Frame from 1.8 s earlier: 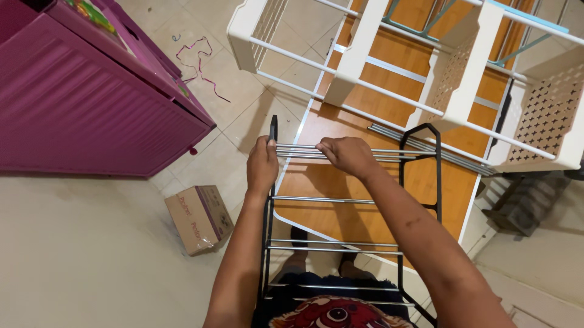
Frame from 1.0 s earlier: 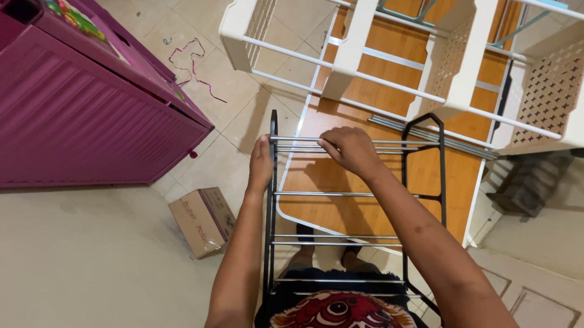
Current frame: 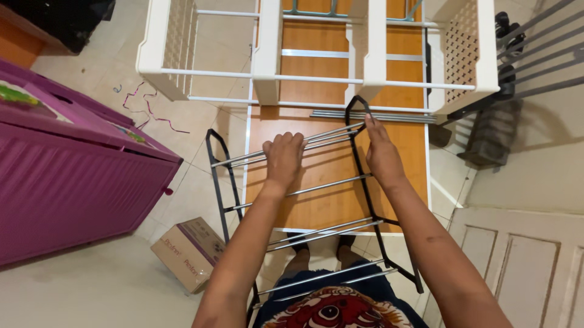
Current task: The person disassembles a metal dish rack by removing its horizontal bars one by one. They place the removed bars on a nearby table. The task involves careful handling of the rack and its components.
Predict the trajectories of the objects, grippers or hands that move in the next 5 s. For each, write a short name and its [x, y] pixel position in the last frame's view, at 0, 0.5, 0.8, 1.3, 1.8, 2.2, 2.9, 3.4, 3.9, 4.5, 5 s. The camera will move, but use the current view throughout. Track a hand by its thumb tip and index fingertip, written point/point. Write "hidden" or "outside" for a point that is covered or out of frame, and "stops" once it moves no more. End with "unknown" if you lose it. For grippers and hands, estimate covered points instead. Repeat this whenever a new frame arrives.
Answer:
silver metal bar: [287, 145] [285, 149] [286, 148] [272, 149] [299, 189] [393, 204] [465, 262] [501, 280] [495, 204] [451, 150] [421, 124]
left hand: [304, 143]/[301, 145] [304, 142]/[295, 151] [307, 145]/[301, 143] [294, 141]/[287, 148] [341, 183]/[337, 181] [377, 213]/[375, 208] [415, 268]/[421, 261] [440, 281]/[452, 272] [499, 226]/[475, 199] [461, 163]/[440, 145] [428, 134]/[408, 119]
right hand: [374, 141]/[368, 116] [371, 146]/[363, 115] [367, 148]/[366, 115] [372, 146]/[370, 116] [378, 176]/[373, 164] [459, 197]/[460, 190] [499, 256]/[495, 247] [529, 271]/[527, 264] [531, 205]/[523, 197] [497, 161]/[488, 155] [469, 136]/[459, 129]

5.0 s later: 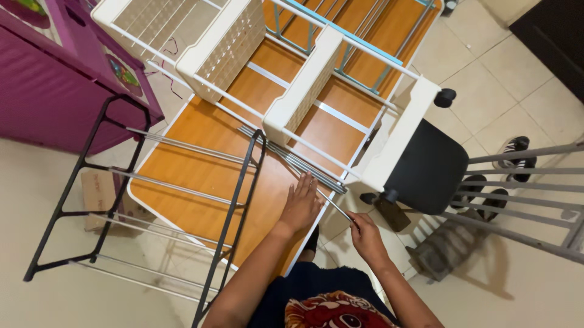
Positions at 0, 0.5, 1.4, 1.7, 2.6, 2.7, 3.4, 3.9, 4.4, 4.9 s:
silver metal bar: [315, 188] [303, 169] [299, 169] [297, 168] [287, 160] [288, 161] [286, 160] [286, 160] hidden hidden
left hand: [320, 201]/[313, 178] [311, 182]/[303, 164] [304, 171]/[290, 153] [302, 170]/[286, 155] [305, 181]/[290, 168] [304, 181]/[290, 168] [303, 180]/[289, 167] [301, 193]/[289, 178] [310, 239]/[296, 222] [312, 296]/[304, 275]
right hand: [352, 224]/[347, 212] [343, 205]/[336, 193] [364, 210]/[365, 205] [358, 209]/[360, 203] [343, 204]/[344, 190] [343, 204]/[344, 190] [341, 202]/[346, 189] [343, 217]/[349, 205] [336, 239]/[335, 217] [331, 261]/[323, 243]

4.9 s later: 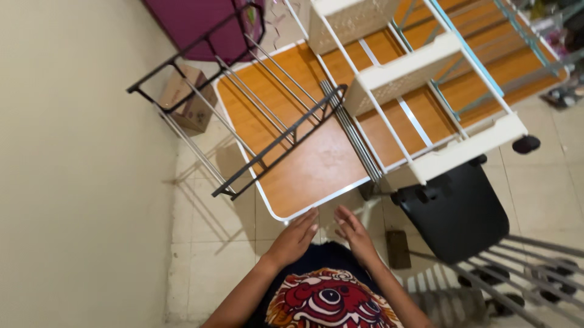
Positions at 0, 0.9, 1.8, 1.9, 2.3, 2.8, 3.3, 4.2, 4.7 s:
left hand: [316, 228]/[316, 212] [198, 189]/[202, 175] [225, 195]/[232, 191] [225, 194]/[232, 191] [223, 195]/[229, 192] [226, 194]/[231, 193] [225, 194]/[233, 193] [224, 192]/[228, 190] [225, 191]/[227, 187]
right hand: [341, 220]/[341, 206] [228, 192]/[253, 174] [214, 201]/[224, 189] [214, 210]/[224, 191] [221, 195]/[228, 189] [225, 194]/[231, 191] [224, 194]/[232, 192] stops

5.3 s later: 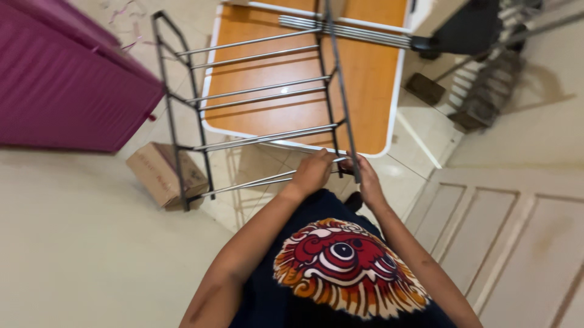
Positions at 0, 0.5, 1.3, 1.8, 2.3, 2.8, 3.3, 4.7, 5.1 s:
silver metal bar: [274, 178] [269, 177] [270, 176] [271, 174] [271, 177] [278, 177] [297, 181] [287, 183] [406, 146]
left hand: [331, 164]/[336, 158] [279, 178]/[278, 170] [197, 192]/[197, 190] [196, 192]/[197, 191] [196, 191]/[198, 191] [195, 190]/[198, 195] [224, 196]/[233, 193] [158, 190]/[179, 186] [379, 133]/[376, 141]
right hand: [358, 163]/[350, 152] [339, 156]/[338, 157] [339, 155]/[339, 162] [340, 151]/[343, 167] [333, 163]/[333, 159] [353, 150]/[353, 161] [365, 157]/[365, 170] [415, 178]/[416, 173] [516, 168]/[519, 159]

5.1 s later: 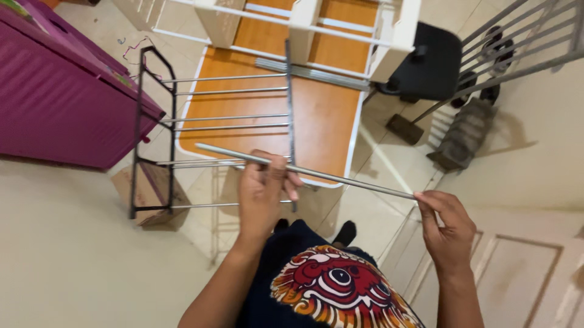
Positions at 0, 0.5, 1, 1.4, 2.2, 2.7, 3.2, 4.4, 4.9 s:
silver metal bar: [308, 171] [400, 145] [384, 120] [363, 97] [332, 83] [312, 78] [312, 78] hidden hidden
left hand: [279, 158]/[281, 165] [374, 128]/[373, 133] [371, 116]/[372, 123] [346, 95]/[349, 102] [322, 81]/[323, 83] [319, 86]/[319, 90] [318, 97]/[320, 99] [360, 140]/[360, 140] [366, 192]/[364, 188]
right hand: [417, 199]/[417, 191] [463, 186]/[461, 178] [438, 152]/[435, 144] [408, 114]/[403, 108] [390, 100]/[384, 103] [383, 93]/[375, 92] [378, 86]/[370, 84] [389, 135]/[377, 134] [385, 170]/[373, 167]

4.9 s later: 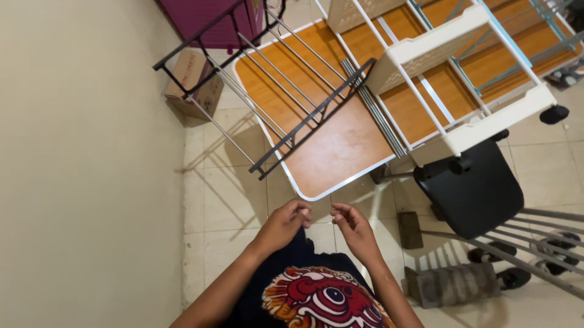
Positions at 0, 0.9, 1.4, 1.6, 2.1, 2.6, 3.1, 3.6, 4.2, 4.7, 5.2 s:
silver metal bar: [245, 98] [245, 98] [245, 98] [245, 96] [260, 116] [258, 115] [256, 110] [256, 108] [255, 113] [242, 103] [241, 114]
left hand: [305, 212]/[308, 210] [159, 156]/[166, 154] [185, 95]/[192, 93] [210, 81]/[213, 74] [219, 73]/[217, 70] [213, 72]/[210, 70] [213, 73]/[216, 67] [210, 63]/[211, 63] [209, 63]/[215, 62] [215, 78]/[221, 75] [222, 88]/[212, 91]
right hand: [337, 215]/[334, 206] [196, 156]/[198, 147] [192, 98]/[196, 85] [208, 82]/[213, 69] [224, 77]/[229, 73] [220, 70]/[226, 74] [216, 65]/[226, 65] [223, 68]/[228, 74] [242, 68]/[249, 57] [281, 122]/[301, 120] [290, 125]/[292, 126]

